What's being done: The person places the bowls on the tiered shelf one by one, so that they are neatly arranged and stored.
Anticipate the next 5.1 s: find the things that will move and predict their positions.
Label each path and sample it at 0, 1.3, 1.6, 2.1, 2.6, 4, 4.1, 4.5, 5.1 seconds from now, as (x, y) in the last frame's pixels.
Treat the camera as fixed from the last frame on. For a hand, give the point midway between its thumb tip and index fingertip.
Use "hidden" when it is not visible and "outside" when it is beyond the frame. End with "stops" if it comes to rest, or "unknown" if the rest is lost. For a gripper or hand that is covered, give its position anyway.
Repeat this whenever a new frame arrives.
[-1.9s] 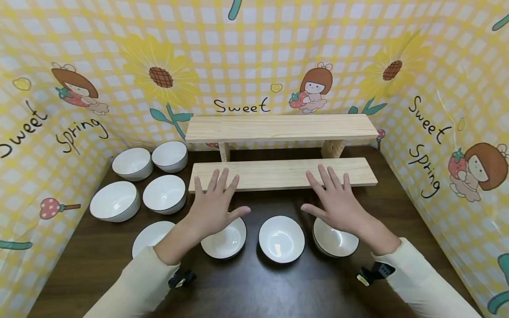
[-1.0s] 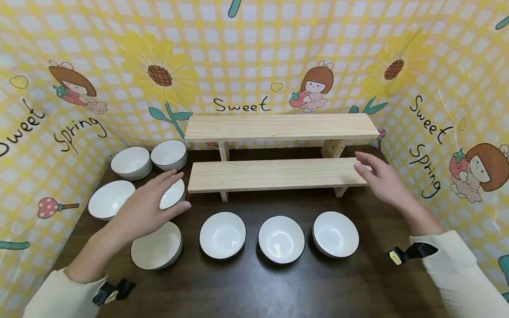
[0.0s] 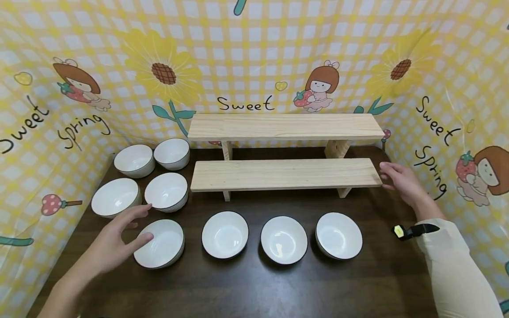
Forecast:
white bowl with dark rim: (159, 244) (159, 244) (159, 244) (161, 243) (162, 242) (176, 202) (182, 197) (206, 181) (237, 157)
left hand: (147, 220) (162, 242) (160, 241) (160, 239) (161, 236) (176, 198) (181, 192) (203, 176) (232, 154)
right hand: (369, 163) (360, 171) stops

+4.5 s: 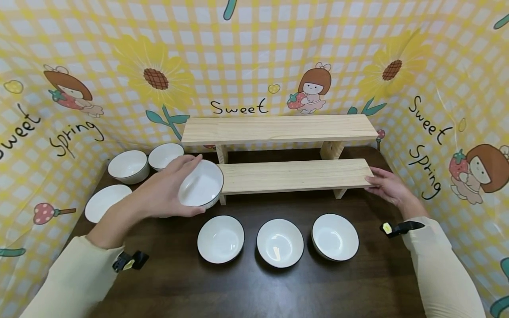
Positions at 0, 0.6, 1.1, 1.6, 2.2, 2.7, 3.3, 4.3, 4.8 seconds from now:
white bowl with dark rim: (199, 185) (230, 160) (253, 148) (275, 137) (298, 123) (315, 115) (331, 110) (332, 119) (334, 118)
left hand: (196, 180) (226, 157) (248, 145) (269, 133) (292, 118) (308, 110) (323, 106) (326, 119) (324, 115)

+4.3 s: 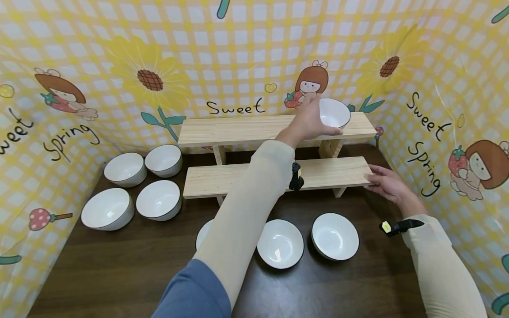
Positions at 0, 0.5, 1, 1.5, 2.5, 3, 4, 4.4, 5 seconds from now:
left hand: (324, 118) (322, 114) (322, 113) (323, 112) (329, 104) (329, 106) (328, 145) (320, 158) (300, 178)

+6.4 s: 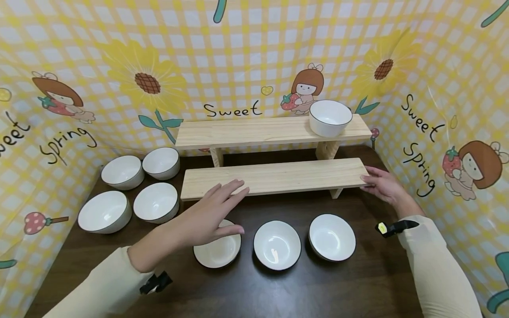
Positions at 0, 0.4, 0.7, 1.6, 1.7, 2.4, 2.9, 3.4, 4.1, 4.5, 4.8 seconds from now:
left hand: (239, 209) (222, 216) (213, 222) (210, 238) (211, 239) (214, 243) (214, 241) (215, 241) (214, 241) (214, 240) (212, 237)

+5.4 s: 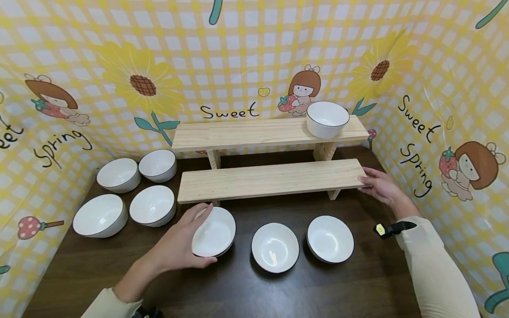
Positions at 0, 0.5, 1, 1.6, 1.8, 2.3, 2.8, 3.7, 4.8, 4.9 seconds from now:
white bowl with dark rim: (212, 232) (214, 218) (218, 204) (225, 189) (229, 184) (235, 170) (244, 161) (255, 145) (271, 129) (272, 129)
left hand: (207, 230) (210, 216) (214, 201) (220, 186) (222, 181) (229, 169) (237, 159) (248, 141) (264, 125) (264, 124)

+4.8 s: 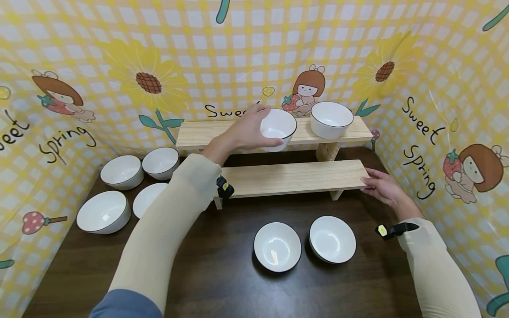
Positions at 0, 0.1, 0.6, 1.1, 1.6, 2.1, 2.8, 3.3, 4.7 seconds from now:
white bowl with dark rim: (275, 129) (276, 129) (277, 124) (285, 123) (288, 121) stops
left hand: (268, 124) (268, 123) (271, 119) (279, 118) (281, 115) (283, 114) (286, 112) (285, 109) (298, 147)

